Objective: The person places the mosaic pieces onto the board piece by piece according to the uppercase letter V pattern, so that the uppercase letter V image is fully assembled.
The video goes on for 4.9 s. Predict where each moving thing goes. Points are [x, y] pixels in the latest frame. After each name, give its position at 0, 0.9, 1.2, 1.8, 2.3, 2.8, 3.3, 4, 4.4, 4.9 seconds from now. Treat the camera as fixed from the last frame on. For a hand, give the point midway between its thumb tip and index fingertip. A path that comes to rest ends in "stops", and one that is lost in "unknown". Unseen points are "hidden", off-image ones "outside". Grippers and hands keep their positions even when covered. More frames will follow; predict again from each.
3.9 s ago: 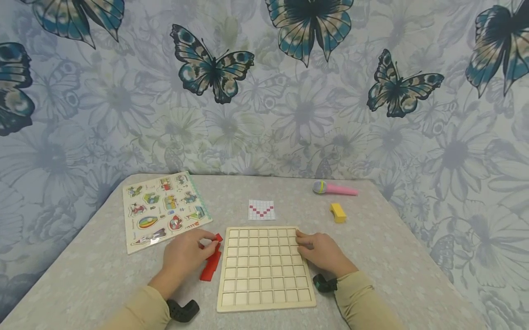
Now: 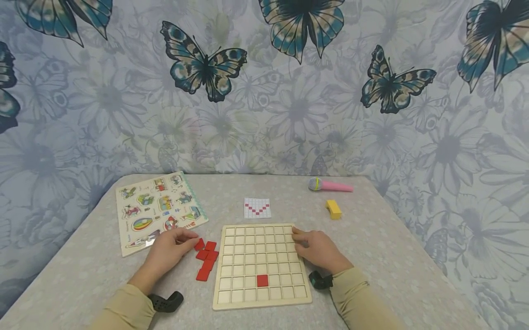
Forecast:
red square mosaic tile: [199, 245] [201, 243] [204, 241] [224, 249] [241, 260] [250, 267] stops
left hand: [192, 239] [193, 239] [197, 238] [217, 247] [235, 259] [243, 266] [243, 267] [244, 269] [243, 270] [233, 255]

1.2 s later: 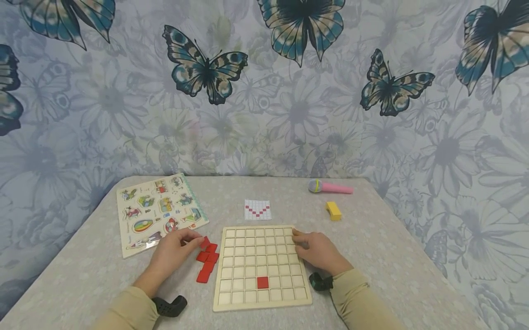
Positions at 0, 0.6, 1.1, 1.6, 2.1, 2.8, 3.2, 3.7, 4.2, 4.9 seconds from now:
red square mosaic tile: [204, 243] [224, 251] [242, 262] [250, 269] stops
left hand: [197, 240] [217, 248] [235, 260] [244, 268] [244, 269] [244, 271] [244, 271] [234, 257] [206, 239] [202, 243]

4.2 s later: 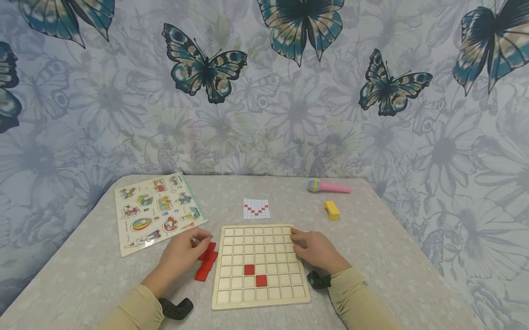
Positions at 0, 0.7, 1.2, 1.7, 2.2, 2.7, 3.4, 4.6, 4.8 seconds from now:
red square mosaic tile: [212, 247] [212, 247] [211, 246] [211, 245] [211, 244] [211, 243] [220, 245] [237, 257] [238, 258]
left hand: [204, 238] [201, 241] [206, 244] [205, 244] [203, 244] [201, 240] [211, 243] [230, 255] [230, 256]

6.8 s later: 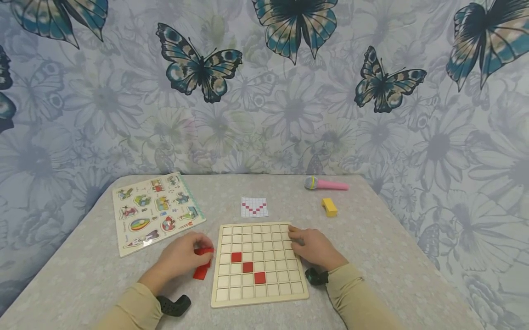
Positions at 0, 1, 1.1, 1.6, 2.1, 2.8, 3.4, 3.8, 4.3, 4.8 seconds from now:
red square mosaic tile: [207, 251] [208, 246] [208, 245] [217, 245] [227, 251] stops
left hand: [205, 251] [203, 245] [203, 245] [211, 246] [220, 255] [220, 252] [220, 250] [220, 251] [192, 236] [190, 246]

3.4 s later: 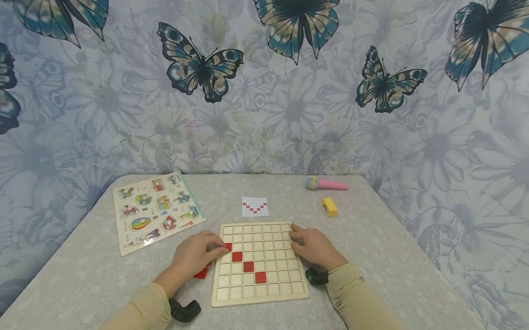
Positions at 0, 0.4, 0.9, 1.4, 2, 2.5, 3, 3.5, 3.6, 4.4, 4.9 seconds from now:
red square mosaic tile: hidden hidden [198, 251] [198, 252] [198, 252] [198, 251] [203, 248] [232, 255] [239, 255] [271, 264] [272, 265]
left hand: [221, 250] [221, 251] [193, 236] [191, 246] [191, 251] [189, 248] [195, 245] [224, 251] [232, 251] [265, 261] [265, 263]

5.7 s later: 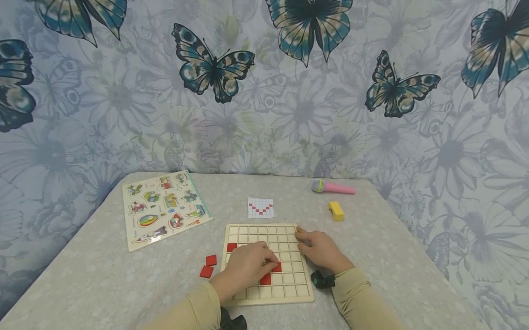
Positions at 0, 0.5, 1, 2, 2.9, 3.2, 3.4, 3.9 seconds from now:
left hand: [271, 266] [258, 250] [206, 250] [206, 256] [204, 252] [203, 251] stops

